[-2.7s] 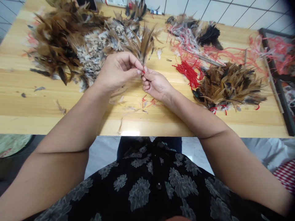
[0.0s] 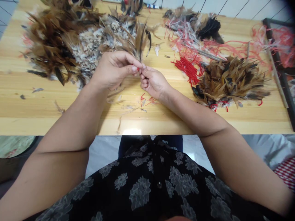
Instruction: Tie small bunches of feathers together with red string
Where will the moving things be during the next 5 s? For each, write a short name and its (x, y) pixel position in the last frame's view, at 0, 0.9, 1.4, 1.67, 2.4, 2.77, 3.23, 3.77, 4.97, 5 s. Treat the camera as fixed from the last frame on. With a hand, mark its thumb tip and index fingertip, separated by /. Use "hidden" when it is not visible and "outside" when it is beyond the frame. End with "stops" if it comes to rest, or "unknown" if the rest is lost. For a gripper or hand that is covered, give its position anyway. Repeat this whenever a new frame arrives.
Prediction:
small bunch of brown feathers: (139, 47) (139, 46) (141, 45) (142, 45) (142, 49) (143, 49) (146, 53) (132, 44) (141, 69) (141, 69)
piece of red string: (139, 69) (137, 64) (139, 63) (140, 64) (139, 64) (142, 63) (142, 66) (135, 59) (142, 67) (142, 67)
left hand: (138, 75)/(137, 66) (144, 67)/(137, 63) (139, 64)/(136, 66) (143, 66)/(137, 66) (143, 62)/(135, 62) (142, 64)/(137, 65) (146, 62)/(137, 65) (132, 58)/(127, 56) (142, 66)/(132, 62) (142, 66)/(132, 61)
right hand: (134, 66)/(141, 71) (138, 68)/(140, 72) (133, 65)/(141, 71) (134, 64)/(141, 70) (134, 68)/(140, 73) (136, 68)/(140, 72) (132, 65)/(139, 74) (131, 61)/(139, 64) (144, 68)/(144, 66) (144, 68)/(144, 66)

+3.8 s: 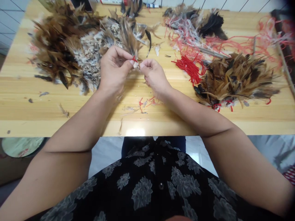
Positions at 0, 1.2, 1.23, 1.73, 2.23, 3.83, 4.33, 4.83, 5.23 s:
small bunch of brown feathers: (132, 45) (141, 70) (141, 70) (149, 76) (148, 77) (150, 66) (140, 78) (143, 79) (154, 75)
piece of red string: (135, 60) (142, 68) (142, 68) (144, 69) (142, 67) hidden hidden hidden (141, 64)
left hand: (132, 59)/(128, 57) (142, 67)/(132, 63) (141, 67)/(132, 63) (136, 66)/(126, 62) (141, 67)/(132, 64) (145, 72)/(135, 73) (149, 72)/(131, 76) unknown
right hand: (131, 62)/(139, 65) (144, 69)/(144, 67) (144, 69)/(144, 67) (144, 68)/(147, 69) (142, 69)/(145, 69) (134, 66)/(144, 67) (130, 71)/(141, 73) (129, 65)/(142, 69) (136, 66)/(149, 63)

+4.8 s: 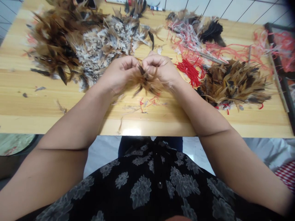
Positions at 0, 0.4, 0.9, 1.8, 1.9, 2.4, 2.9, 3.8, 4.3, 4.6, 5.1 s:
small bunch of brown feathers: (146, 79) (156, 76) (149, 78) (150, 70) (150, 70) (149, 63) (149, 51) (147, 71) (147, 70) (147, 70) (148, 78)
piece of red string: hidden (144, 64) (142, 65) (137, 69) (139, 68) (140, 76) (138, 63) (141, 63) (140, 60) (137, 59) (137, 51)
right hand: (133, 65)/(145, 69) (140, 66)/(151, 64) (133, 61)/(147, 67) (144, 74)/(145, 72) (146, 73)/(146, 72) (139, 58)/(140, 67) (147, 57)/(154, 43) (129, 63)/(139, 71) unknown

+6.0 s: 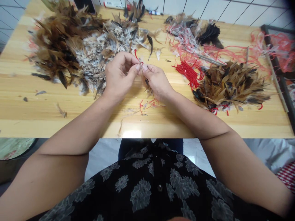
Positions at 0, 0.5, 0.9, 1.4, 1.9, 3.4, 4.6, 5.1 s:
small bunch of brown feathers: (148, 80) (148, 80) (147, 80) (148, 82) (146, 77) (145, 71) (142, 48) (130, 48)
piece of red string: (137, 57) (139, 63) (141, 64) (142, 65) (142, 68) (139, 74) stops
left hand: (139, 71)/(137, 64) (136, 71)/(135, 61) (138, 71)/(136, 63) (145, 69)/(135, 71) (146, 71)/(135, 72) (144, 62)/(136, 67) (144, 62)/(130, 64) (140, 60)/(129, 63)
right hand: (131, 57)/(137, 73) (131, 60)/(136, 72) (131, 59)/(138, 73) (132, 59)/(140, 75) (133, 61)/(139, 74) (144, 70)/(138, 73) (130, 64)/(148, 69) (131, 72)/(141, 75)

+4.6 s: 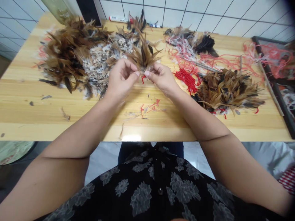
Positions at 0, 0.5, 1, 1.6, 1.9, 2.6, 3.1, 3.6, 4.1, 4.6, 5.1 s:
small bunch of brown feathers: (144, 56) (133, 57) (137, 59) (146, 54) (143, 53) (134, 63) (132, 61) (133, 58) (133, 59) (134, 56) (131, 55)
left hand: (145, 69)/(132, 71) (142, 68)/(131, 70) (140, 68)/(130, 73) (152, 80)/(141, 83) (148, 79)/(138, 81) (143, 82)/(139, 81) (146, 75)/(133, 79) (149, 78)/(138, 75) (146, 74)/(137, 77) (146, 76)/(138, 77) (149, 78)/(134, 79)
right hand: (133, 70)/(149, 76) (132, 79)/(143, 80) (127, 79)/(146, 83) (133, 72)/(149, 78) (130, 74)/(149, 77) (143, 74)/(147, 81) (136, 75)/(145, 80) (140, 72)/(143, 79) (143, 72)/(143, 79) (142, 70)/(143, 77) (137, 73)/(139, 78)

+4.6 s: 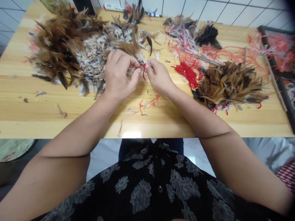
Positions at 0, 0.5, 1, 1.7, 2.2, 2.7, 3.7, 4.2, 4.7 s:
small bunch of brown feathers: (132, 48) (128, 47) (135, 64) (139, 67) (138, 65) (137, 64) (127, 75) (127, 43) (138, 33)
piece of red string: (144, 68) (141, 70) (141, 73) (143, 73) (141, 73) (140, 72) (135, 74) (139, 66) (142, 59)
left hand: (145, 70)/(136, 71) (148, 72)/(132, 73) (137, 76)/(134, 75) (139, 75)/(138, 72) (139, 76)/(136, 75) (140, 74)/(132, 70) (134, 64)/(128, 64) (149, 74)/(133, 69) unknown
right hand: (141, 63)/(142, 71) (135, 67)/(138, 73) (146, 72)/(140, 74) (147, 72)/(143, 71) (146, 72)/(143, 73) (148, 73)/(142, 70) (138, 76)/(135, 79) (138, 66)/(143, 71) (138, 57)/(146, 66)

